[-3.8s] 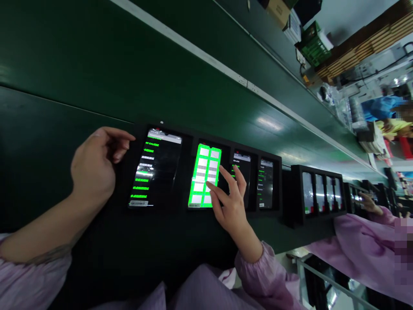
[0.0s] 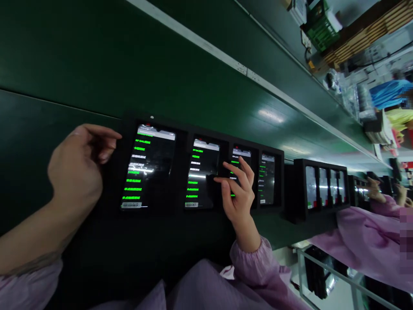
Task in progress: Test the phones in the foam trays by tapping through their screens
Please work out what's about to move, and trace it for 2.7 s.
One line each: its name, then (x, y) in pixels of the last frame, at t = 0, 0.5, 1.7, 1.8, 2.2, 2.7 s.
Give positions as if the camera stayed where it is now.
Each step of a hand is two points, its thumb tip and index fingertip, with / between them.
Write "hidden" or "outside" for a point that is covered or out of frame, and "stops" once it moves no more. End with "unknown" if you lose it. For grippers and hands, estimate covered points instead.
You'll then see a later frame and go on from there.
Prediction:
left hand: (83, 129)/(115, 137) (81, 129)/(114, 137) (148, 186)/(128, 121) unknown
right hand: (226, 179)/(212, 180) (209, 184)/(205, 174) (215, 186)/(205, 184) (215, 184)/(206, 181) (211, 183)/(205, 174) (213, 181)/(206, 173)

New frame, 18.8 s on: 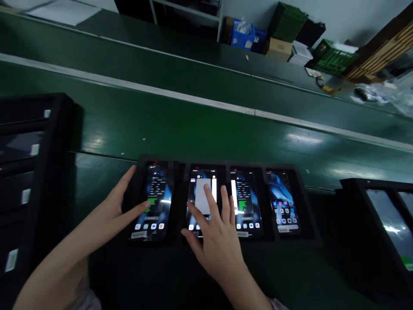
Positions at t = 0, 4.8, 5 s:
right hand: (180, 229)/(187, 202) (289, 219)/(290, 204) (289, 220)/(290, 204)

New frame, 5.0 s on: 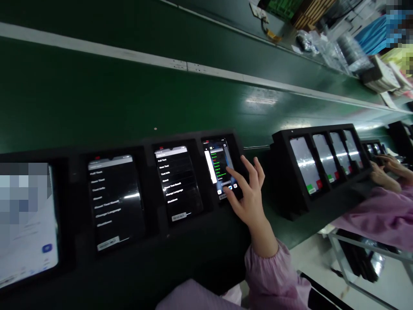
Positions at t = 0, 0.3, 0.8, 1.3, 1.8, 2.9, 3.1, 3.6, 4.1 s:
right hand: (224, 185)/(225, 168) (228, 184)/(224, 171) (138, 221)/(119, 217) outside outside outside outside outside (83, 175)/(120, 160)

